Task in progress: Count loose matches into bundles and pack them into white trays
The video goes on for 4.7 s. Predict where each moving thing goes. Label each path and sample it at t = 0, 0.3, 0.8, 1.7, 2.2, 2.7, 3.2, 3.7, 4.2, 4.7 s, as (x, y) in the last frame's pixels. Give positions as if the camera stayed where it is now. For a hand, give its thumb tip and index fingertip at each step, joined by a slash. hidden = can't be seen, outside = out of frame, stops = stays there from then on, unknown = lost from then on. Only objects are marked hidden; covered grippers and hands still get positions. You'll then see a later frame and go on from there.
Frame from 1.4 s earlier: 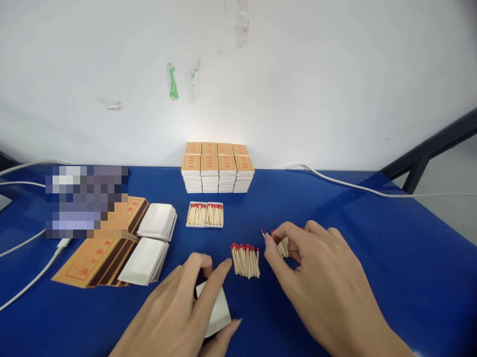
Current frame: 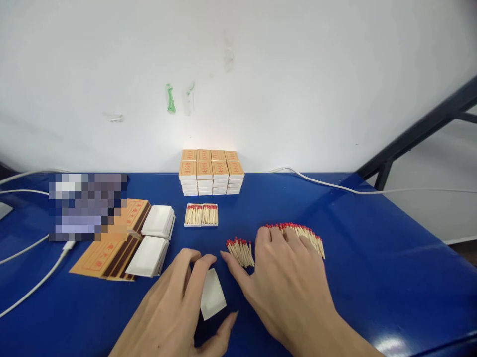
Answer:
white matchbox tray: (210, 295) (210, 295) (217, 302) (225, 302) (226, 295) (226, 294) (225, 291) (228, 290) stops
bundle of red-tipped matches: (241, 253) (237, 250) (233, 245) (237, 244) (228, 280) (224, 293) (223, 290) (228, 290) stops
left hand: (218, 300)/(218, 261) (209, 309)/(218, 268) (217, 322)/(224, 268) (217, 313)/(218, 297) (211, 304)/(211, 288) (217, 301)/(204, 297) (218, 299)/(210, 292) (222, 298)/(221, 286) (222, 293)/(223, 281) (223, 293)/(230, 273)
right hand: (231, 246)/(257, 256) (241, 249)/(244, 254) (240, 247)/(233, 248) (246, 245)/(237, 247) (237, 287)/(227, 285) (236, 301)/(224, 306) (221, 299)/(219, 284) (232, 290)/(229, 287) (234, 294)/(232, 289) (235, 294)/(233, 281)

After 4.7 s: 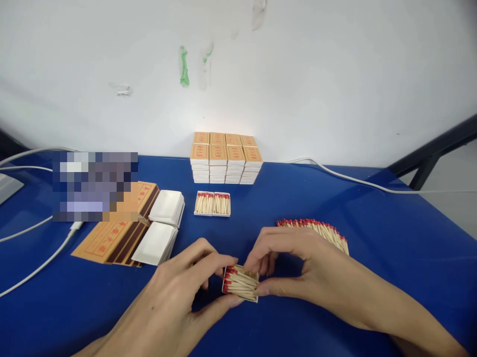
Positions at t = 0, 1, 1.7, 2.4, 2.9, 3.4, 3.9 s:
white matchbox tray: (241, 284) (242, 274) (242, 267) (242, 272) (238, 267) (240, 261) (241, 271)
bundle of red-tipped matches: (241, 284) (242, 274) (241, 268) (242, 272) (238, 267) (240, 261) (241, 271)
left hand: (235, 289)/(244, 268) (231, 288)/(240, 248) (226, 288)/(232, 241) (230, 287)/(230, 237) (224, 286)/(229, 233) (226, 281)/(228, 232) (224, 279)/(227, 230)
right hand: (251, 294)/(248, 278) (260, 283)/(245, 269) (253, 291)/(241, 254) (253, 290)/(233, 253) (240, 294)/(228, 247) (249, 271)/(232, 253) (249, 292)/(234, 256)

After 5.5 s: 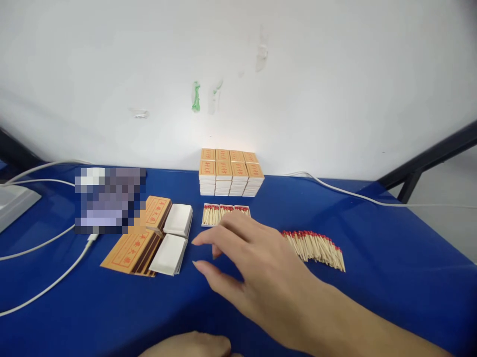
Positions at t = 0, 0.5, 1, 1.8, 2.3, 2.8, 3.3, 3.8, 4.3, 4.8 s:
white matchbox tray: (178, 218) (177, 219) (239, 283) (246, 293) stops
small bunch of red-tipped matches: hidden hidden hidden hidden hidden hidden hidden hidden (276, 245) (266, 247)
right hand: (204, 256)/(198, 245) (180, 234)/(182, 237) (265, 292)/(255, 304) (338, 258)/(339, 248) (299, 245)/(294, 240) (292, 237)/(289, 234) (291, 241)/(293, 249) (292, 247)/(294, 257) (285, 247)/(291, 257) (274, 245)/(285, 263)

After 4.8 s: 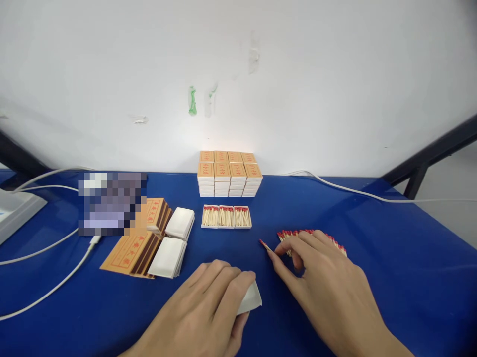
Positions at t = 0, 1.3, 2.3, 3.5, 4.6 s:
small bunch of red-tipped matches: (265, 247) (253, 259) stops
left hand: (233, 298)/(255, 278) (236, 298)/(257, 276) (235, 299)/(256, 269) (235, 302)/(256, 268) (234, 301)/(259, 267)
right hand: (273, 245)/(286, 263) (264, 251)/(276, 270) (267, 245)/(275, 253) (263, 249)/(270, 265) (263, 247)/(268, 261)

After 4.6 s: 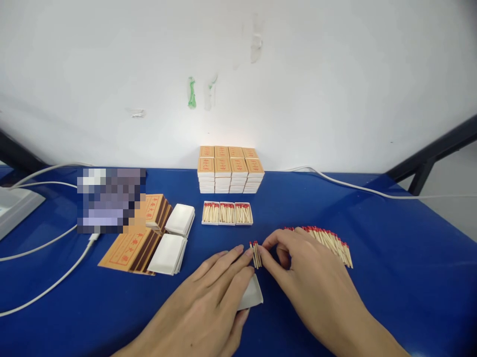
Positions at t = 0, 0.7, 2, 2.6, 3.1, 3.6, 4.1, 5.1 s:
right hand: (264, 244)/(269, 258) (295, 242)/(294, 248) (272, 249)/(282, 267) (267, 246)/(277, 265) (271, 248)/(282, 268) (272, 247)/(284, 266) (272, 241)/(283, 258) (265, 244)/(275, 262)

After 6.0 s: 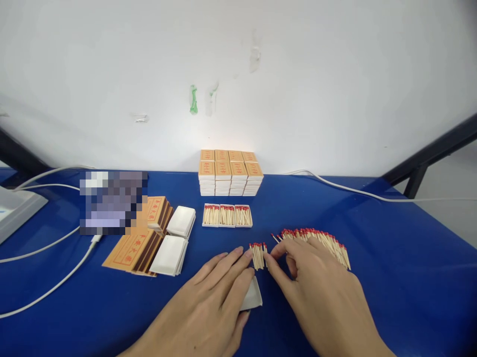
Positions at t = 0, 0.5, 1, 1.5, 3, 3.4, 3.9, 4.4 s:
right hand: (273, 248)/(279, 266) (272, 249)/(279, 260) (273, 246)/(278, 258) (286, 238)/(289, 248) (276, 255)/(288, 273) (274, 250)/(284, 266) (277, 250)/(285, 265) (272, 247)/(280, 261)

